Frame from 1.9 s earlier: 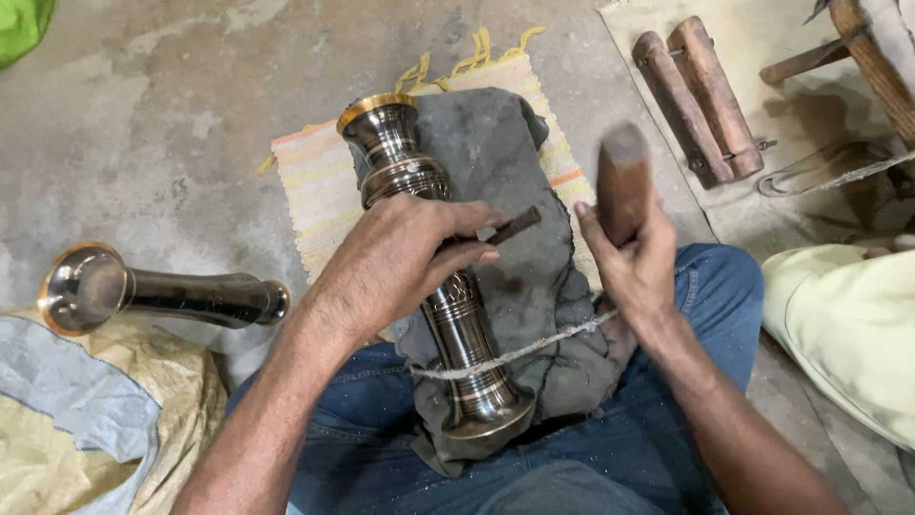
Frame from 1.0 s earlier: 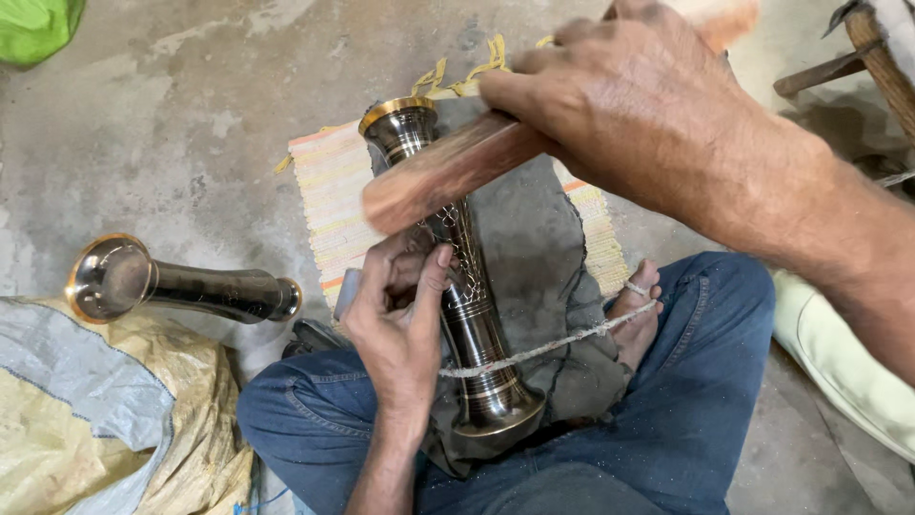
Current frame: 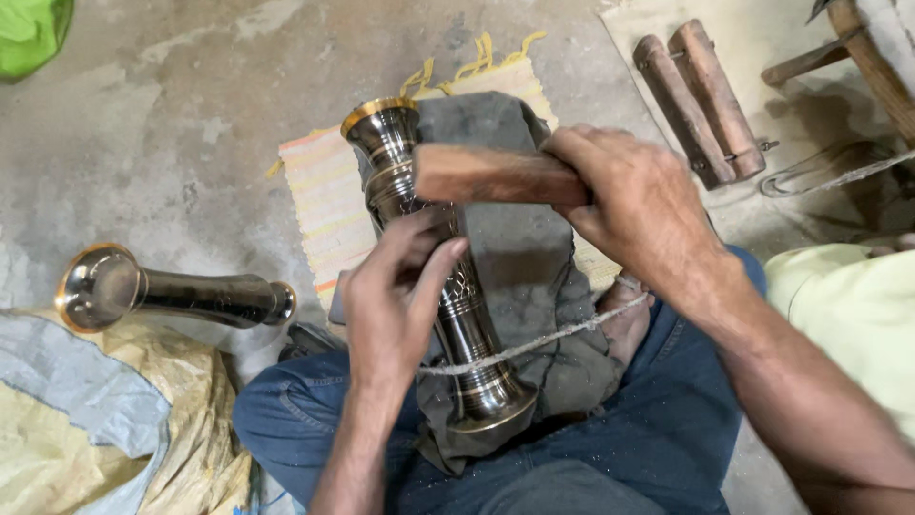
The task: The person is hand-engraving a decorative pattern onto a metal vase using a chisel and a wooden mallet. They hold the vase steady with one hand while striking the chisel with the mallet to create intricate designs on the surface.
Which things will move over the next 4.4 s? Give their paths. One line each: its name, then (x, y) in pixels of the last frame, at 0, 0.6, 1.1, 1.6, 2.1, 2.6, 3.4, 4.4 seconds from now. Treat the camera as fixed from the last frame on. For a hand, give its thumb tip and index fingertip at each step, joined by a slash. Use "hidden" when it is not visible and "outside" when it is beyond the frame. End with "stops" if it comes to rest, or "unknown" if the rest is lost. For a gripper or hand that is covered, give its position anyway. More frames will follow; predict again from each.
wooden mallet stick: (536, 177) (567, 193) (593, 219) (618, 229) (591, 228) (585, 238) (499, 155) (529, 192)
small metal chisel: (436, 232) (473, 215) (492, 234) (444, 204) (478, 244) (482, 257) (385, 259) hidden
left hand: (453, 257)/(429, 224) (478, 244)/(471, 209) (502, 257)/(504, 220) (460, 238)/(444, 210) (478, 276)/(482, 238) (479, 284)/(481, 260) (427, 268)/(409, 263) (440, 316)/(398, 300)
right hand: (556, 191)/(552, 148) (566, 224)/(571, 189) (571, 227)/(588, 213) (586, 233)/(614, 229) (574, 245)/(587, 213) (582, 230)/(603, 223) (494, 166)/(476, 134) (461, 260)/(443, 215)

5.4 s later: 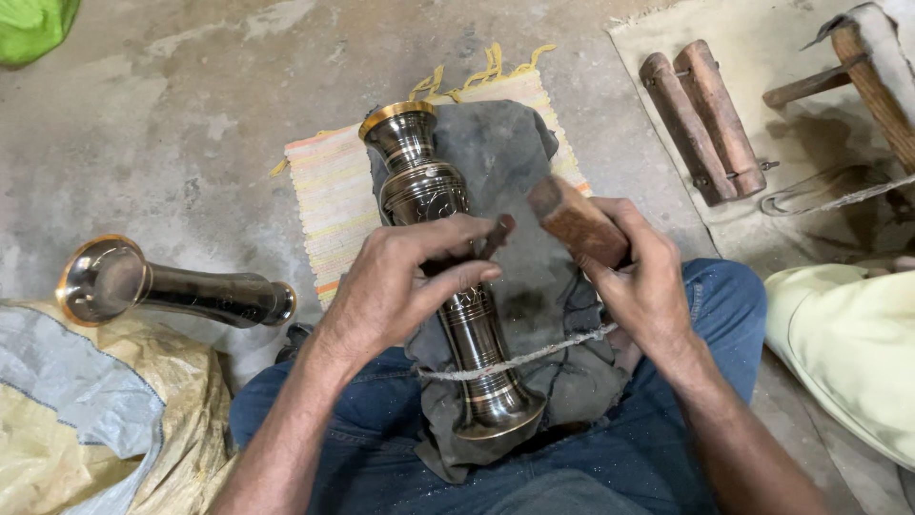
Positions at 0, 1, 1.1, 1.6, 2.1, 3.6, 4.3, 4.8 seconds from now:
wooden mallet stick: (588, 229) (655, 237) (602, 242) (539, 158) (464, 158) (559, 441) (594, 261) (541, 192)
small metal chisel: (486, 246) (496, 262) (488, 259) (435, 241) (390, 298) (329, 346) (399, 256) (419, 272)
left hand: (496, 278)/(496, 227) (494, 292)/(505, 257) (492, 286)/(498, 241) (453, 271)/(431, 232) (414, 288)/(388, 276) (341, 338)/(328, 341) (432, 269)/(404, 242) (444, 265)/(417, 249)
right hand: (574, 251)/(584, 205) (602, 231)/(624, 238) (606, 235)/(623, 230) (553, 184)/(551, 151) (433, 170)/(406, 149) (579, 469)/(534, 380) (586, 307)/(596, 263) (546, 210)/(526, 152)

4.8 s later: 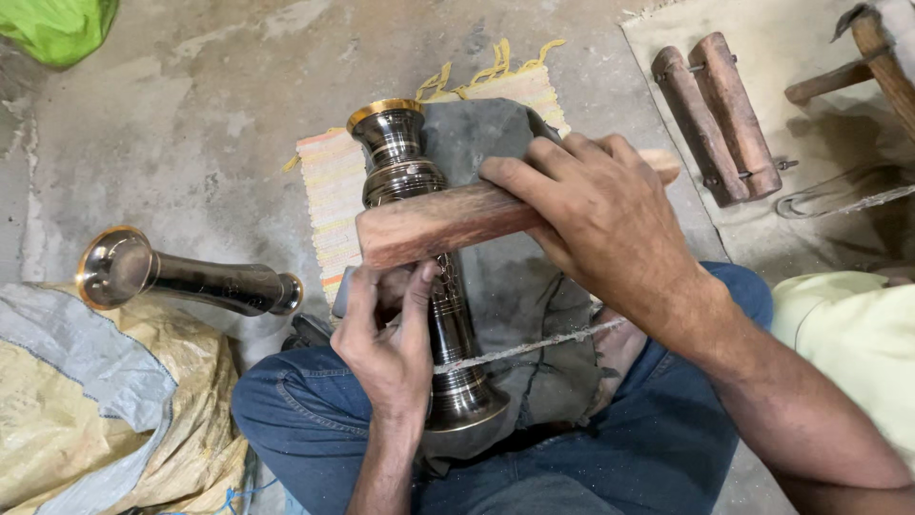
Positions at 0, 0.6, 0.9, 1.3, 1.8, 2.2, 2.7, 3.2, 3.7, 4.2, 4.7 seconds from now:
wooden mallet stick: (515, 203) (526, 180) (534, 174) (547, 173) (560, 190) (604, 202) (546, 209) (529, 140) (544, 184) (517, 177) (497, 177)
small metal chisel: (400, 279) (428, 252) (444, 236) (444, 228) (468, 215) (497, 243) (468, 239) (456, 226) (420, 245) hidden hidden
left hand: (426, 273)/(398, 257) (435, 267)/(410, 263) (459, 260)/(437, 222) (462, 251)/(439, 212) (473, 243)/(462, 210) (491, 270)/(493, 243) (478, 260)/(466, 223) (462, 257)/(449, 219) (447, 264)/(424, 232) (428, 277)/(410, 272) (418, 271)/(401, 265)
right hand: (522, 220)/(497, 165) (525, 175)/(512, 145) (549, 193)/(558, 163) (555, 202)/(563, 165) (562, 219)/(570, 192) (555, 229)/(571, 217) (562, 223)/(567, 196) (537, 188)/(548, 156) (542, 185)/(535, 157) (501, 177)/(486, 151) (481, 162)/(454, 142)

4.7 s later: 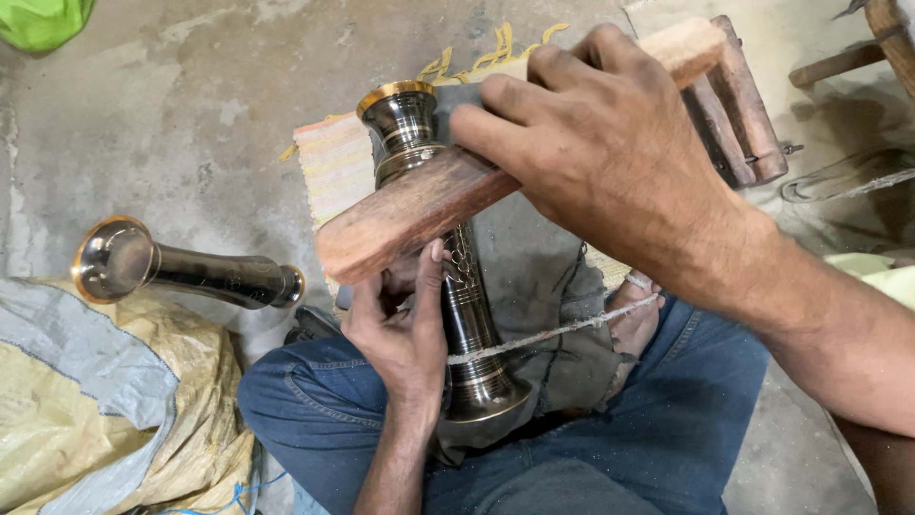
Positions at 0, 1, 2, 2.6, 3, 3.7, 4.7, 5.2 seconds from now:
wooden mallet stick: (522, 154) (536, 143) (618, 172) (639, 221) (587, 198) (519, 132) (499, 123) (556, 160)
small metal chisel: hidden (436, 222) (497, 211) (507, 237) (491, 217) (432, 222) (424, 221) (461, 207)
left hand: (432, 255)/(415, 249) (455, 239)/(428, 211) (497, 237)/(493, 198) (497, 262)/(505, 230) (485, 247)/(484, 207) (449, 248)/(427, 219) (447, 235)/(420, 215) (475, 227)/(460, 194)
right hand: (505, 140)/(479, 118) (555, 160)/(558, 113) (584, 216)/(607, 205) (596, 235)/(611, 226) (594, 220)/(609, 199) (547, 156)/(540, 123) (519, 131)/(519, 93) (571, 186)/(572, 145)

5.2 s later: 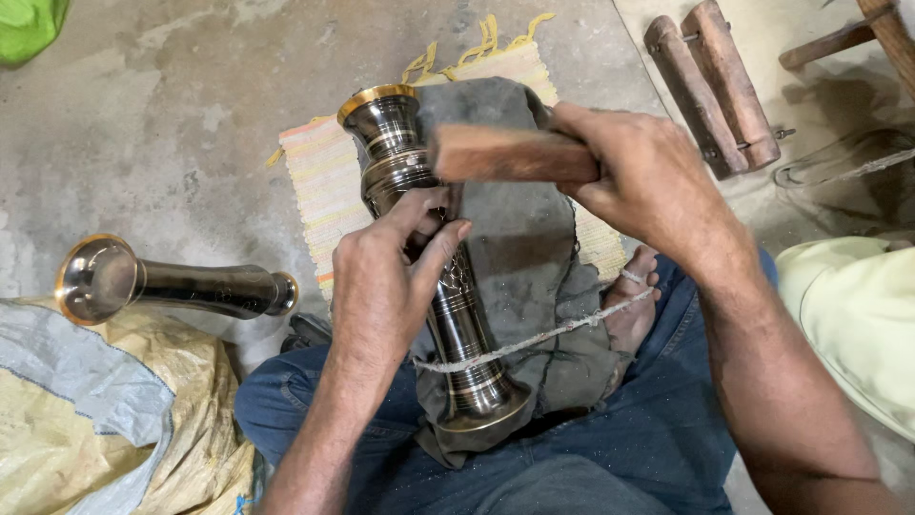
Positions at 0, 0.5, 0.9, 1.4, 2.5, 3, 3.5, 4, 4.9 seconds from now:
wooden mallet stick: (543, 157) (578, 200) (608, 206) (626, 243) (545, 171) (479, 107) (536, 410) (433, 351) (475, 98)
small metal chisel: (448, 210) (486, 216) (494, 227) (503, 253) (441, 212) (399, 228) (328, 277) (363, 253) (371, 236)
left hand: (464, 230)/(446, 197) (486, 243)/(482, 205) (487, 254)/(494, 214) (491, 276)/(506, 246) (448, 239)/(431, 199) (421, 245)/(405, 220) (340, 276)/(335, 259) (374, 259)/(350, 237) (406, 242)/(386, 220)
right hand: (559, 183)/(559, 142) (569, 231)/(581, 191) (582, 229)/(605, 215) (600, 236)/(631, 222) (557, 189)/(569, 158) (496, 123)/(474, 93) (533, 451)/(466, 442) (467, 353)/(422, 311) (461, 95)/(459, 71)

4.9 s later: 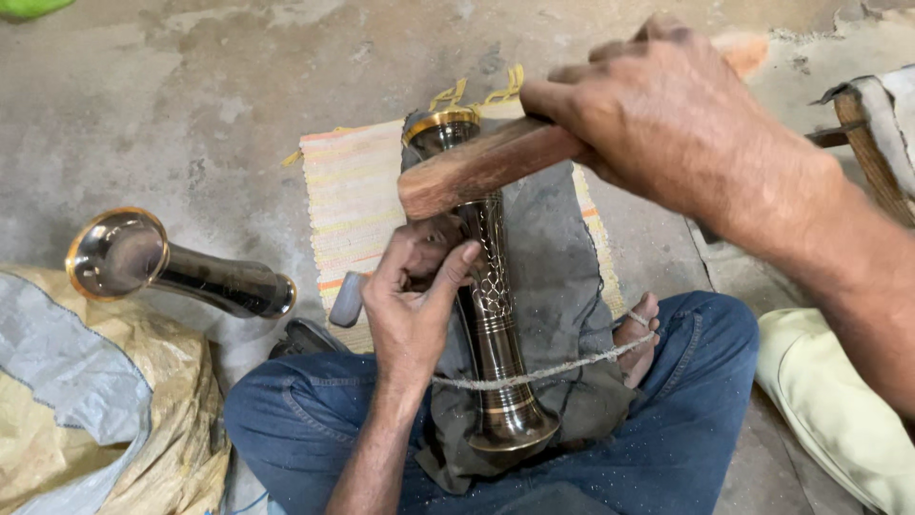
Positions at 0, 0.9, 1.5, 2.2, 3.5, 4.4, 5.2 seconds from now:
wooden mallet stick: (572, 129) (657, 233) (660, 247) (625, 262) (535, 121) (615, 117) (661, 197)
small metal chisel: (433, 240) (530, 255) (525, 254) (518, 269) (433, 248) (460, 228) (537, 225)
left hand: (470, 251)/(449, 227) (523, 280)/(535, 239) (517, 281)/(535, 237) (510, 293)/(530, 257) (457, 249)/(421, 239) (481, 246)/(459, 217) (533, 251)/(536, 207)
right hand: (559, 124)/(563, 103) (649, 257)/(665, 231) (637, 258)/(659, 234) (649, 266)/(655, 252) (518, 114)/(512, 92) (596, 114)/(581, 90) (616, 236)/(632, 222)

